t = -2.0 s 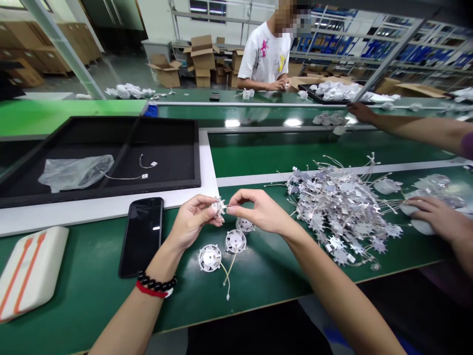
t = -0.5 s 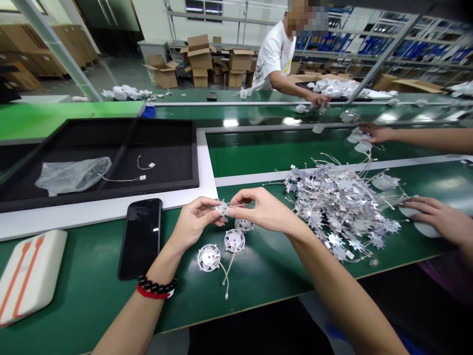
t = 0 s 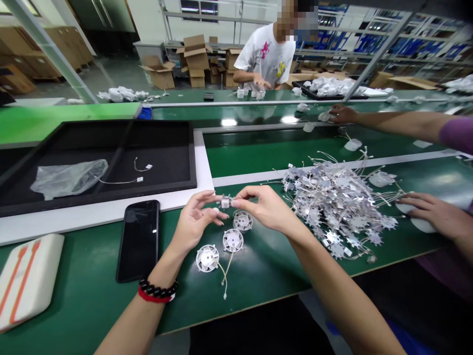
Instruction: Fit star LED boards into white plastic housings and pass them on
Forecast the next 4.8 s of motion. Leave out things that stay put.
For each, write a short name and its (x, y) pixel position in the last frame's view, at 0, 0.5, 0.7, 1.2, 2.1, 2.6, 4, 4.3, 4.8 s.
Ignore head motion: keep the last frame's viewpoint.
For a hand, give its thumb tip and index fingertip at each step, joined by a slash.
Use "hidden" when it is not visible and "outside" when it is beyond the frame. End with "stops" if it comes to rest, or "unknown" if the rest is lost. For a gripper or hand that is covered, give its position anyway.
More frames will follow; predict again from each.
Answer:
round white plastic housing: (243, 220) (241, 220) (242, 196) (228, 204) (229, 205) (231, 208) (231, 208) (231, 208) (227, 210)
star LED board: (225, 202) (239, 214) (245, 195) (235, 182) (237, 192) (239, 187) (231, 208) (231, 207) (226, 210)
left hand: (221, 208)/(216, 196) (227, 214)/(229, 205) (229, 218)/(234, 213) (225, 218)/(223, 195) (223, 216)/(228, 205) (225, 214)/(229, 208) (228, 213)/(229, 202) (227, 213)/(231, 204) (228, 217)/(232, 206)
right hand: (233, 201)/(235, 206) (248, 218)/(250, 222) (249, 196)/(252, 200) (238, 180)/(236, 186) (238, 191)/(239, 195) (244, 187)/(246, 192) (238, 206)/(235, 207) (241, 207)/(236, 211) (238, 209)/(237, 213)

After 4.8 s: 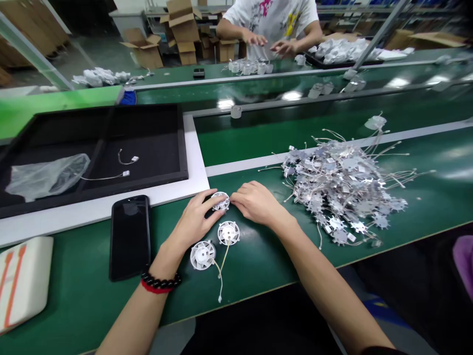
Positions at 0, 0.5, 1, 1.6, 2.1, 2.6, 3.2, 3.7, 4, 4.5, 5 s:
round white plastic housing: (220, 202) (224, 187) stops
star LED board: hidden hidden hidden (225, 200) (218, 202) (216, 204) (221, 209) (216, 211) (217, 210) (224, 201) (231, 264)
left hand: (222, 209)/(226, 197) (214, 203)/(218, 191) (214, 203)/(221, 198) (226, 213)/(219, 184) (215, 203)/(213, 201) (216, 207)/(216, 194) (220, 212)/(223, 204) (217, 209)/(220, 207) (219, 210)/(219, 207) (219, 203)/(223, 200) (235, 235)/(243, 223)
right hand: (233, 200)/(233, 204) (252, 179)/(246, 172) (274, 162)/(270, 163) (252, 178)/(249, 182) (238, 186)/(233, 177) (225, 202)/(222, 206) (225, 200)/(232, 213) (219, 212)/(224, 219) (219, 211)/(225, 216) (232, 200)/(235, 207) (238, 255)/(237, 263)

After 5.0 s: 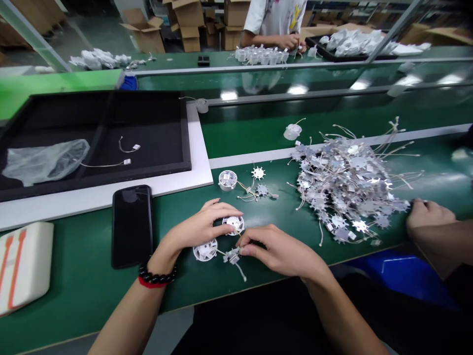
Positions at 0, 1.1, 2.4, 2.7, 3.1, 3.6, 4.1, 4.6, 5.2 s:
round white plastic housing: (233, 224) (231, 220) (230, 218) (232, 218) (233, 219) (233, 220) (209, 203) (200, 197) (202, 194)
star LED board: (233, 256) (243, 231) (230, 217) (232, 217) (232, 218) (232, 219) hidden hidden hidden
star LED board: (262, 190) (262, 190) (262, 190) (262, 190) (262, 190) (262, 190) hidden hidden (242, 205)
left hand: (237, 228)/(245, 217) (236, 234)/(238, 206) (231, 225)/(236, 209) (231, 225)/(240, 207) (232, 226)/(239, 209) (233, 228)/(239, 214) (217, 207)/(220, 195) (209, 194)/(214, 188) (223, 212)/(230, 189)
right hand: (240, 247)/(239, 255) (251, 225)/(255, 234) (236, 216)/(248, 227) (238, 216)/(250, 227) (241, 217)/(250, 227) (249, 222)/(243, 224) (256, 197)/(252, 188) (252, 197)/(248, 200) (265, 184)/(266, 194)

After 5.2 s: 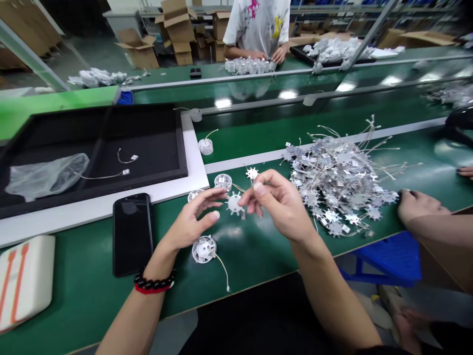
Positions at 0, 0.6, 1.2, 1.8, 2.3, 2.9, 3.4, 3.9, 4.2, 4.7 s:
star LED board: (235, 204) (225, 226) (217, 204) (220, 206) (220, 211) stops
left hand: (218, 213)/(225, 191) (220, 229)/(232, 226) (216, 207)/(222, 196) (217, 216)/(227, 191) (216, 212)/(223, 201) (222, 215)/(228, 202) (221, 212)/(226, 200) (224, 207)/(228, 197) (225, 207)/(227, 196) (220, 202)/(221, 194)
right hand: (253, 183)/(255, 192) (232, 191)/(235, 190) (244, 188)/(246, 178) (231, 206)/(225, 209) (231, 210)/(226, 215) (230, 211)/(228, 217) (227, 212)/(226, 215) (231, 208)/(229, 214) stops

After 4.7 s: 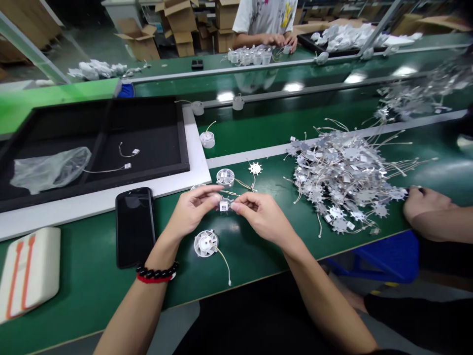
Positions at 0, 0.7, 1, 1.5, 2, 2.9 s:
round white plastic housing: (205, 244) (227, 238) (241, 229) (238, 227) stops
star LED board: (224, 204) (241, 235) (259, 205) (266, 200) (258, 241) (254, 210)
left hand: (222, 197)/(222, 189) (231, 212)/(233, 210) (248, 237)/(249, 208) (241, 226)/(248, 213) (244, 246)/(250, 213) (240, 239)/(247, 209)
right hand: (232, 204)/(232, 211) (245, 230)/(246, 234) (262, 206)/(259, 212) (270, 201)/(270, 210) (266, 239)/(266, 241) (261, 207)/(255, 213)

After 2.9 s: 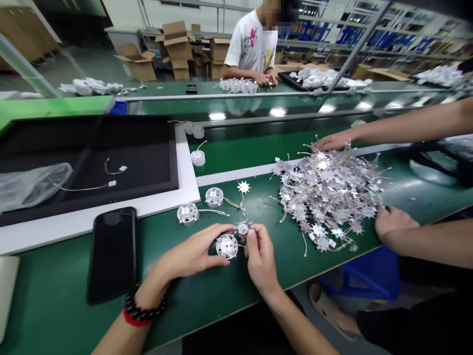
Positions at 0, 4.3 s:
left hand: (229, 261)/(236, 228) (197, 230)/(203, 223)
right hand: (249, 227)/(244, 233) (201, 245)/(199, 234)

